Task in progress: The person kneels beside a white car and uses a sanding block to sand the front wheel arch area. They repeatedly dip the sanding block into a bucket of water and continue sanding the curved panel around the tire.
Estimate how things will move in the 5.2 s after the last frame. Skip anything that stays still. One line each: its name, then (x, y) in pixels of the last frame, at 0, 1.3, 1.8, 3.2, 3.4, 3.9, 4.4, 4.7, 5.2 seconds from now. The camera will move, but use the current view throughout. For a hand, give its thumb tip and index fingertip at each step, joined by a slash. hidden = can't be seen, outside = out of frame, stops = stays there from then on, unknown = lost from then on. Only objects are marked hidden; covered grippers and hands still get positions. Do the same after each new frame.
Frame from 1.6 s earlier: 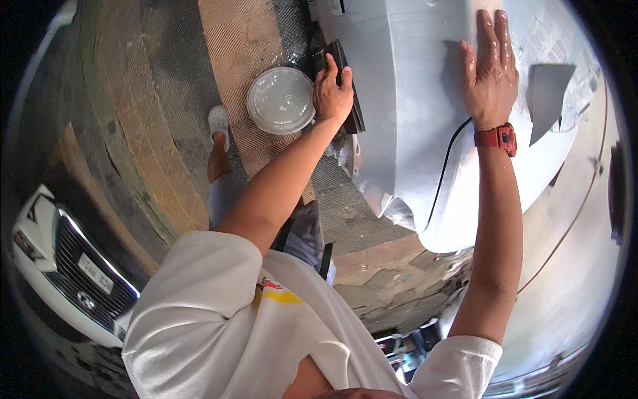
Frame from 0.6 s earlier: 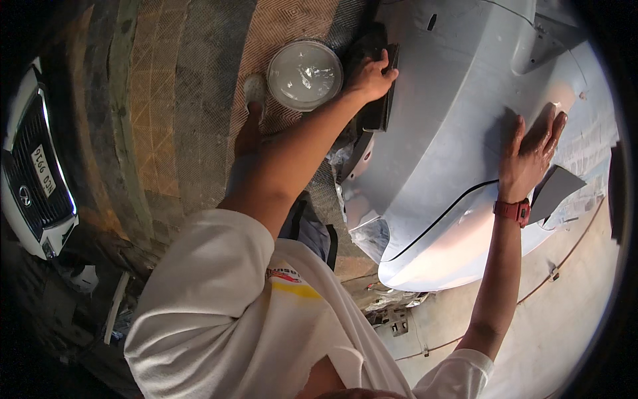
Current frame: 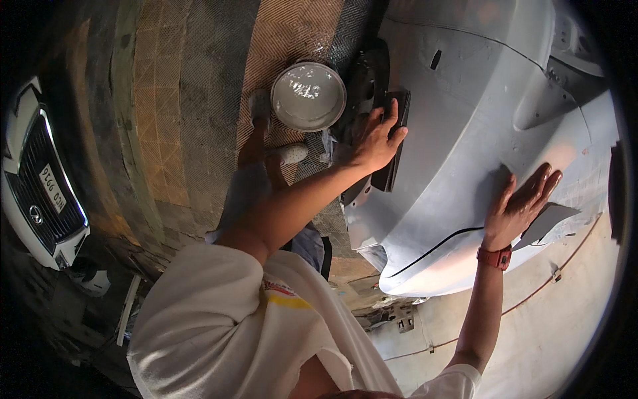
black sanding block: (390, 142) (395, 130) (387, 143) (386, 132) (388, 96) (385, 89) (386, 97) (383, 77) (381, 91)
left hand: (406, 123)/(392, 94) (409, 114)/(394, 84) (401, 138)/(389, 107) (397, 117)/(388, 90) (398, 80)/(385, 65) (397, 74)/(384, 59) (398, 82)/(386, 63) (394, 60)/(383, 49) (393, 80)/(383, 64)

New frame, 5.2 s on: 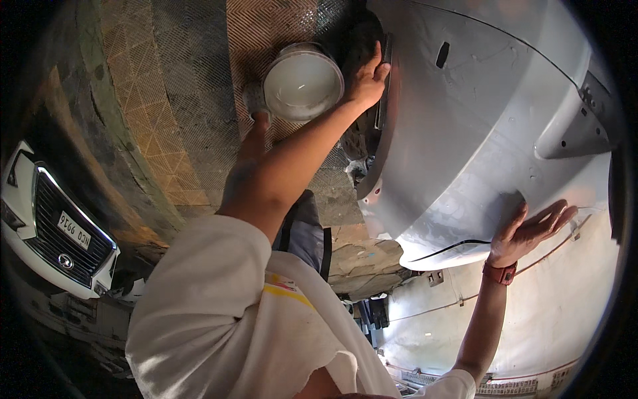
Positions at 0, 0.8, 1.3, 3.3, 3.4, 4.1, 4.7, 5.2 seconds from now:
black sanding block: (382, 82) (385, 193) (398, 202) (410, 210) (409, 195) (414, 174) (408, 196) (394, 206)
left hand: (394, 69)/(380, 48) (394, 196)/(394, 171) (410, 199)/(407, 175) (422, 211)/(416, 192) (425, 195)/(415, 172) (430, 171)/(420, 139) (420, 194)/(416, 171) (407, 205)/(403, 186)
right hand: (526, 204)/(567, 201) (529, 195)/(567, 192) (532, 183)/(569, 181) stops

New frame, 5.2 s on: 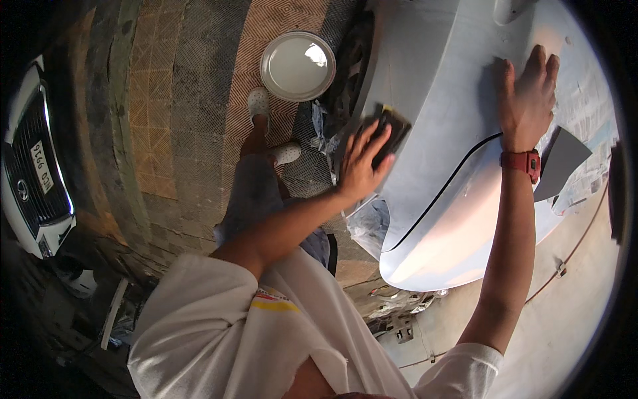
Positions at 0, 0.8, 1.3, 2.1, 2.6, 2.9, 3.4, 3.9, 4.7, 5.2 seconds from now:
black sanding block: (379, 147) (368, 152) (361, 163) (355, 134) (375, 112) (379, 84) (382, 69) (382, 57) (393, 52) (381, 45)
left hand: (393, 147)/(388, 117) (382, 150)/(376, 121) (375, 157)/(371, 129) (365, 144)/(364, 118) (391, 107)/(381, 74) (397, 80)/(384, 52) (402, 57)/(386, 34) (399, 42)/(381, 26) (412, 41)/(395, 20) (401, 33)/(384, 16)

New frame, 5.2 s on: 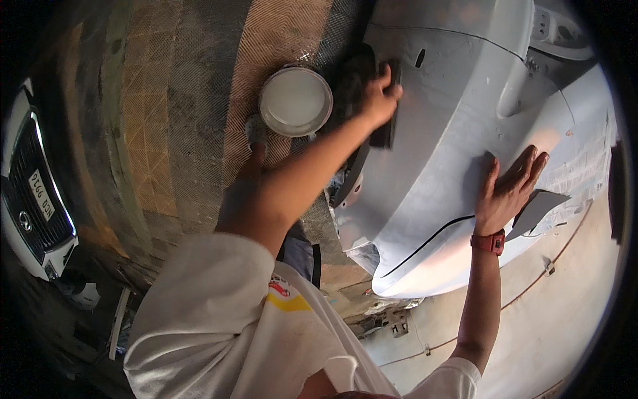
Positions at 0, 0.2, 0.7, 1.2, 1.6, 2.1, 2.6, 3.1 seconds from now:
black sanding block: (385, 104) (391, 164) (377, 191) (362, 220) (359, 211) (358, 223) (356, 229) (361, 229)
left hand: (406, 96)/(391, 71) (403, 161)/(399, 128) (389, 186)/(387, 155) (373, 219)/(377, 198) (366, 215)/(370, 197) (365, 223)/(368, 206) (364, 231)/(367, 213) (371, 228)/(372, 208)
right hand: (497, 158)/(534, 149) (498, 161)/(535, 152) (498, 159)/(535, 151) (503, 149)/(537, 137) (503, 144)/(544, 132) (508, 135)/(547, 123) (504, 135)/(544, 121) (506, 139)/(538, 129)

